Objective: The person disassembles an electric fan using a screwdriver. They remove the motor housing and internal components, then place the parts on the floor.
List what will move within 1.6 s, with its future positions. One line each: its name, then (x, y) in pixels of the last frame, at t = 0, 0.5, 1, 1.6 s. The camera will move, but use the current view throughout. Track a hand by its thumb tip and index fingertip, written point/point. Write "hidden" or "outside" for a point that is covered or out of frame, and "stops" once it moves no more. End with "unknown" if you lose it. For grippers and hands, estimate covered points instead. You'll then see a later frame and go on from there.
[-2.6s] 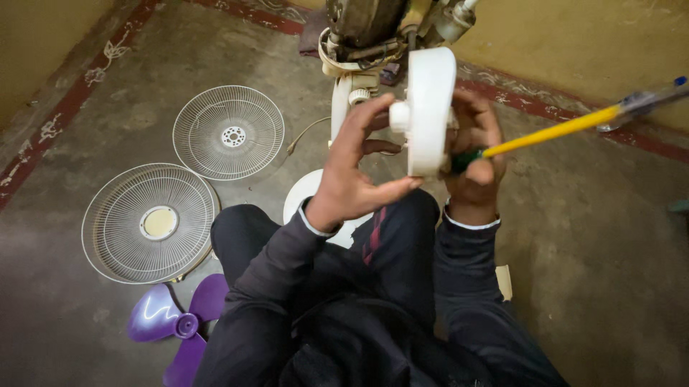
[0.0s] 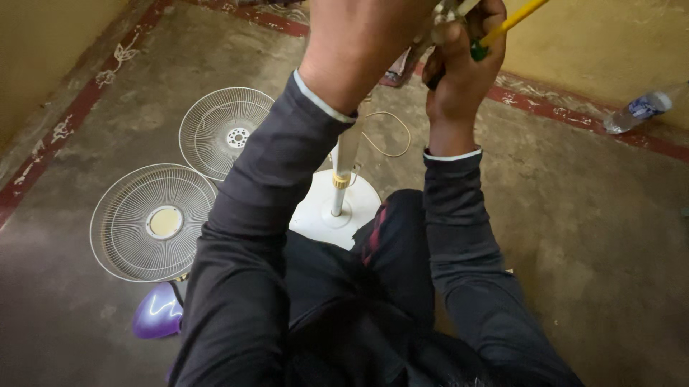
yellow screwdriver with green handle: (519, 16) (542, 21) hidden hidden
pedestal fan stand with exposed motor: (350, 134) (349, 129) (348, 107) (349, 103)
right hand: (455, 28)/(468, 3) (450, 46)/(481, 6) outside outside

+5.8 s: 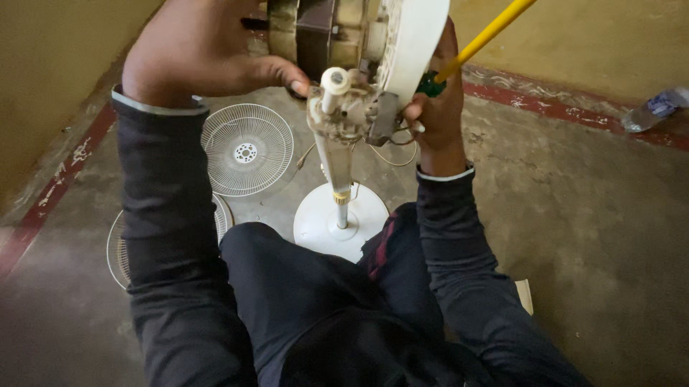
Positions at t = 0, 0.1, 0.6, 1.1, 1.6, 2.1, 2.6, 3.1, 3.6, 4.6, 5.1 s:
white plastic motor cover: (415, 45) (419, 49) (419, 48) (438, 31) (479, 8) (533, 24) (518, 90) (485, 134) (453, 141) (384, 11) outside
yellow screwdriver with green handle: (495, 27) (505, 35) (486, 33) (528, 24) (581, 5) (615, 61) (623, 124) (590, 162) (556, 160) outside outside
pedestal fan stand with exposed motor: (336, 118) (337, 119) (337, 115) (338, 111) (338, 106) (347, 109) (351, 97) (318, 100) (284, 92) (265, 108) outside
right hand: (411, 122)/(426, 6) (404, 124)/outside (423, 112)/outside (447, 85)/outside (507, 59)/(479, 11) (553, 75)/(535, 28) (545, 135)/(509, 99) (509, 179)/(486, 134) (483, 181)/(456, 139) (433, 5)/(389, 4) outside

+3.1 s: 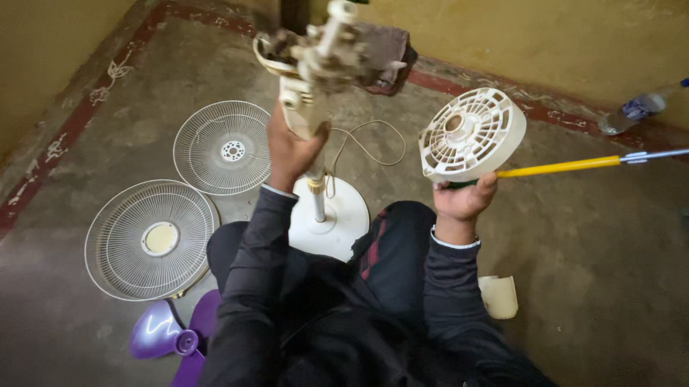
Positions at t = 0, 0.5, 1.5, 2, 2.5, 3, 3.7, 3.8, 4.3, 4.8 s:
white plastic motor cover: (472, 134) (440, 140) (375, 6) outside outside (320, 86) (296, 117) (314, 114) (395, 36) (382, 43)
yellow screwdriver with green handle: (571, 166) (539, 162) outside outside outside (412, 6) (388, 119) (393, 100) outside outside
pedestal fan stand with exposed motor: (306, 95) (272, 84) (252, 100) outside stops
left hand: (329, 125)/(304, 90) (293, 115)/(275, 76) (272, 138)/(253, 126) outside (415, 12)/(390, 13) (326, 101)/(307, 100) (303, 133)/(280, 129) (318, 131)/(297, 126) (387, 67)/(369, 49) (356, 85)/(337, 92)
right hand: (493, 180)/(473, 134) (468, 181)/(443, 138) (424, 3)/outside outside outside/(410, 2) (422, 54)/(421, 67) (393, 157)/(393, 162) (394, 142)/(391, 147) outside/(377, 20) (410, 23)/(374, 34)

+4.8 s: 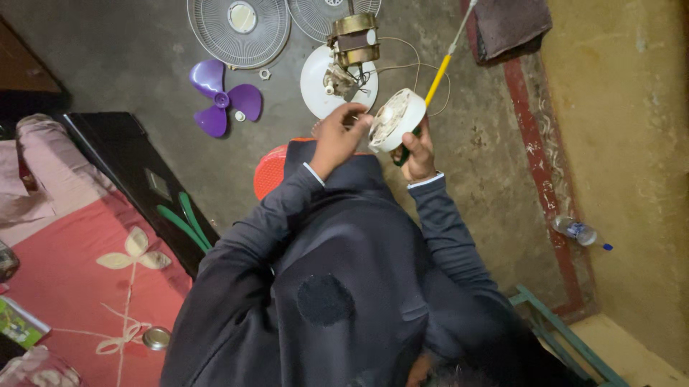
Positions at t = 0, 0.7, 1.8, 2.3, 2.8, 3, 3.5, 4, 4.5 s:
left hand: (369, 121)/(361, 109) (362, 100)/(323, 69) (369, 97)/(333, 70) (380, 116)/(374, 106) (388, 118)/(391, 111) (390, 119)/(393, 110) (398, 125)/(396, 109) stops
right hand: (407, 135)/(410, 102) (416, 129)/(412, 101) (422, 129)/(415, 105) stops

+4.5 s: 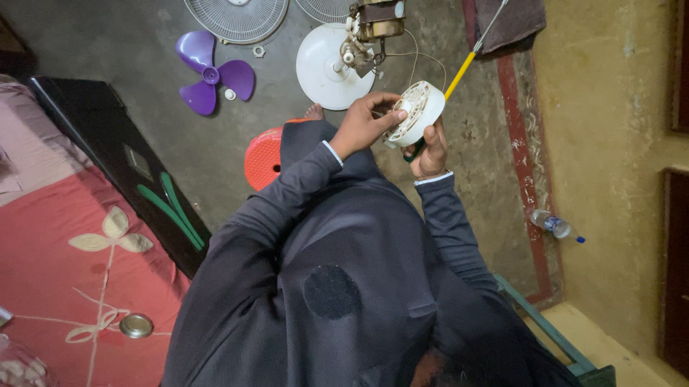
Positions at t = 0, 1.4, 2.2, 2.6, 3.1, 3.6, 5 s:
white plastic motor cover: (416, 114) (419, 118) (416, 118) (400, 107) (390, 92) outside (405, 111)
yellow screwdriver with green handle: (463, 70) (466, 76) (467, 80) (471, 86) (479, 86) (481, 91) (464, 124)
pedestal fan stand with exposed motor: (369, 34) (369, 34) (369, 34) (369, 34) (369, 34) (369, 34) (393, 126)
left hand: (404, 115)/(402, 101) (406, 121)/(404, 107) (402, 119)/(403, 106) (385, 108)/(395, 101) (369, 95)/(378, 86) outside (395, 106)/(412, 95)
right hand: (433, 128)/(421, 101) (439, 136)/(422, 107) (439, 136)/(424, 109) (432, 131)/(431, 98) (430, 128)/(430, 100) (426, 126)/(432, 113) (407, 155)/(431, 139)

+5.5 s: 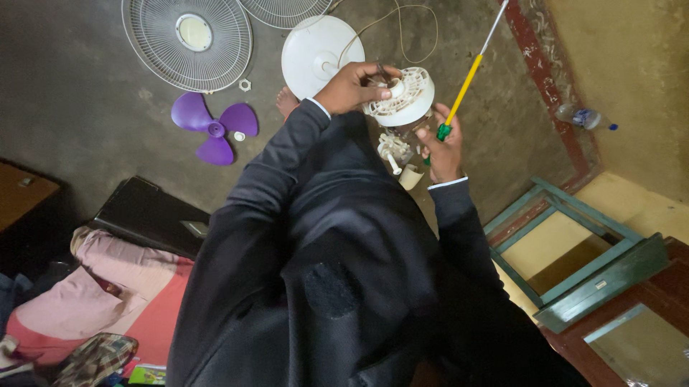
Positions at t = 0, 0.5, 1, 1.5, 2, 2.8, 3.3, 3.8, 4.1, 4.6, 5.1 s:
yellow screwdriver with green handle: (468, 81) (476, 80) (480, 76) (480, 78) (479, 78) (480, 78) (480, 77) (482, 75) (484, 73) (484, 70) (489, 70)
pedestal fan stand with exposed motor: (401, 138) (408, 137) (409, 136) (410, 137) (409, 137) (410, 137) (411, 136) (413, 133) (414, 133) (412, 124) (412, 124)
left hand: (388, 98)/(399, 78) (386, 103)/(392, 84) (388, 104)/(393, 84) (386, 105)/(391, 83) (387, 104)/(390, 85) (388, 105)/(392, 85) (388, 105)/(389, 86) (390, 117)/(395, 105) (396, 113)/(398, 106) (370, 101)/(371, 102) (342, 69)/(345, 81)
right hand: (421, 131)/(438, 107) (430, 124)/(441, 109) (433, 121)/(444, 105) (433, 122)/(444, 107) (432, 122)/(444, 107) (432, 122)/(443, 107) (432, 121)/(443, 107) (433, 118)/(444, 104) (434, 117)/(445, 103) (439, 113)/(446, 101) (444, 111)/(449, 103)

